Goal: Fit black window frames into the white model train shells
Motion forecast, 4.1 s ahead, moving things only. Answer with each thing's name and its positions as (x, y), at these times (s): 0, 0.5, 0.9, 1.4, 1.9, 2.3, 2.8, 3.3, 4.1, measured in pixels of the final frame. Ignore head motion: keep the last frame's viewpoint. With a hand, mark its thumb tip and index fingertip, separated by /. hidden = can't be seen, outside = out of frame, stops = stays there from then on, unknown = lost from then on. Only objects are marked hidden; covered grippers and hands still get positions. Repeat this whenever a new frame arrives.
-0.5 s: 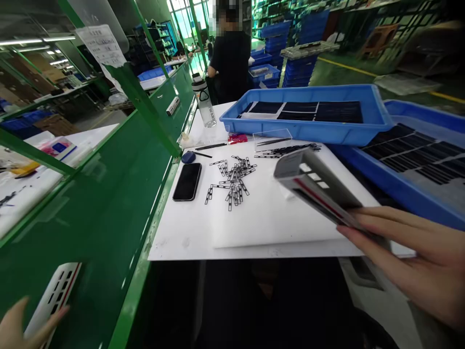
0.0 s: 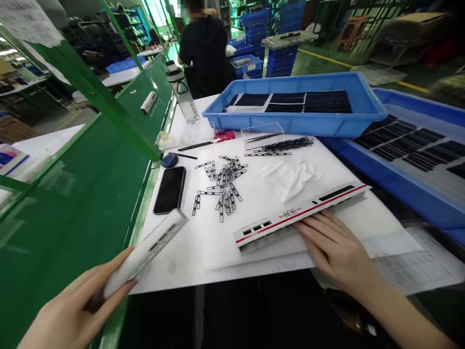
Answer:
white model train shell with red stripe: (299, 215) (310, 232) (324, 229) (330, 228) (330, 227) (331, 233) (331, 236) (326, 234) (330, 249)
white model train shell with red stripe: (133, 259) (150, 251) (157, 248) stops
small black window frame: hidden hidden (238, 189) (249, 188) (264, 230) (261, 233) (261, 233) (263, 233) (266, 241)

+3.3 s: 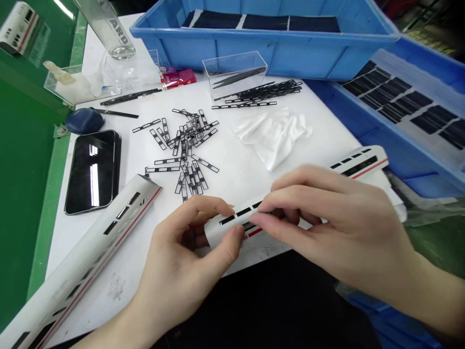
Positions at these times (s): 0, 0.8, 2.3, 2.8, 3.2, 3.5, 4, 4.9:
white model train shell with red stripe: (298, 197) (300, 210) hidden hidden hidden (282, 204) (283, 199) (294, 196)
small black window frame: (248, 226) (253, 236) hidden hidden hidden (243, 220) stops
dark tinted window strip: hidden hidden hidden (452, 107) (391, 163) (286, 227) (286, 210) (243, 199)
left hand: (242, 226)/(234, 218) (241, 238)/(244, 223) unknown
right hand: (262, 211)/(266, 219) (262, 223)/(262, 214) (427, 125)/(433, 120) (431, 106)/(435, 103) (407, 154)/(395, 155) (298, 222)/(289, 218) (287, 213)/(276, 199) (246, 191)/(240, 202)

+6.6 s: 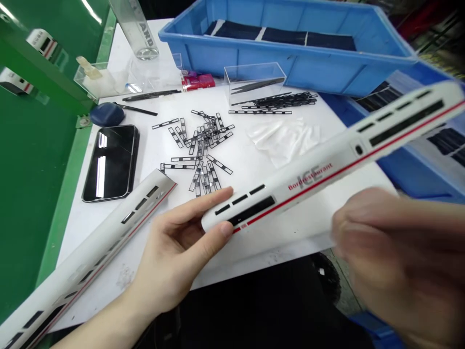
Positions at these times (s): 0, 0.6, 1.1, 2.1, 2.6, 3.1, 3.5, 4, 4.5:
white model train shell with red stripe: (320, 174) hidden (291, 170) (296, 150) (305, 153) (301, 151) (292, 150) (278, 154) (282, 153)
dark tinted window strip: (252, 210) (246, 215) (249, 210) (232, 207) (239, 208) (242, 208) (243, 201) stops
left hand: (237, 225)/(236, 193) (234, 235)/(230, 194) (236, 226)/(233, 193) (229, 221)/(226, 191) (231, 220)/(228, 191) (236, 226)/(234, 191) (241, 232)/(230, 183) (244, 237)/(235, 189) (241, 234)/(232, 188)
right hand: (302, 222)/(311, 215) (233, 221)/(265, 159) (231, 217)/(261, 165) (245, 188)/(243, 188) (234, 208)/(237, 184) (232, 219)/(247, 181) (233, 203)/(247, 177) (224, 224)/(236, 179) (225, 226)/(241, 181)

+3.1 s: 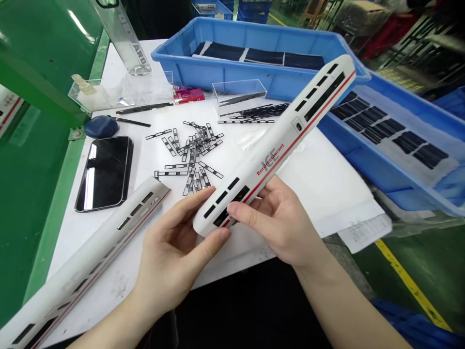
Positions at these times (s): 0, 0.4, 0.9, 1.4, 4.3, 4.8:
white model train shell with red stripe: (275, 155) (267, 154) (256, 158) (261, 157) hidden hidden
small black window frame: hidden hidden hidden hidden (213, 164) (337, 181)
left hand: (227, 224)/(223, 191) (232, 229)/(220, 186) stops
right hand: (223, 216)/(235, 183) (223, 203)/(235, 179) (216, 222)/(226, 182) (217, 224)/(230, 184) (219, 172)/(224, 178) (369, 184)/(361, 181)

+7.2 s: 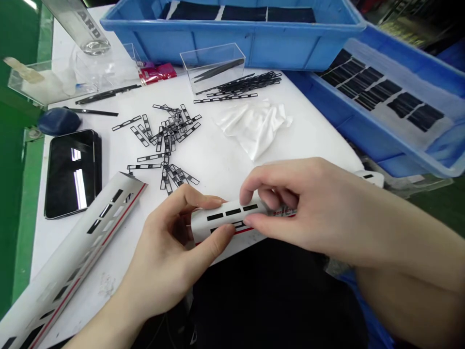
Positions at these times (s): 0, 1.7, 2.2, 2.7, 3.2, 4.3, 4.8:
white model train shell with red stripe: (287, 206) hidden hidden (267, 181) (268, 175) (265, 175) (264, 174)
small black window frame: (234, 226) hidden hidden (217, 204) (220, 205) (217, 202) (217, 202)
dark tinted window strip: hidden hidden (441, 104) (326, 172) (249, 186) (209, 189) (207, 190)
right hand: (251, 215)/(247, 214) (432, 98)/(437, 94) (421, 103)/(426, 100) (335, 158)/(329, 153) (259, 176)/(263, 165) (211, 184)/(199, 194) (207, 188)/(196, 203)

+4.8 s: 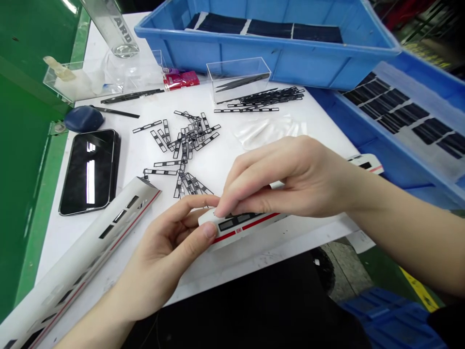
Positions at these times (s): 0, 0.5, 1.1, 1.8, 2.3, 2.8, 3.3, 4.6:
white model train shell with red stripe: (291, 199) (291, 198) (293, 198) (295, 187) (286, 182) (289, 183) (287, 175) (303, 183)
dark tinted window strip: (234, 213) (234, 221) (235, 221) (237, 219) (226, 228) stops
left hand: (221, 220)/(222, 205) (221, 220)/(225, 202) (224, 234)/(225, 205) (219, 221)/(211, 205) (212, 243)/(202, 217) (213, 241)/(209, 205) (224, 233)/(204, 193) (215, 240)/(214, 199)
right hand: (235, 212)/(221, 226) (234, 219)/(214, 237) (226, 222)/(211, 219) unknown

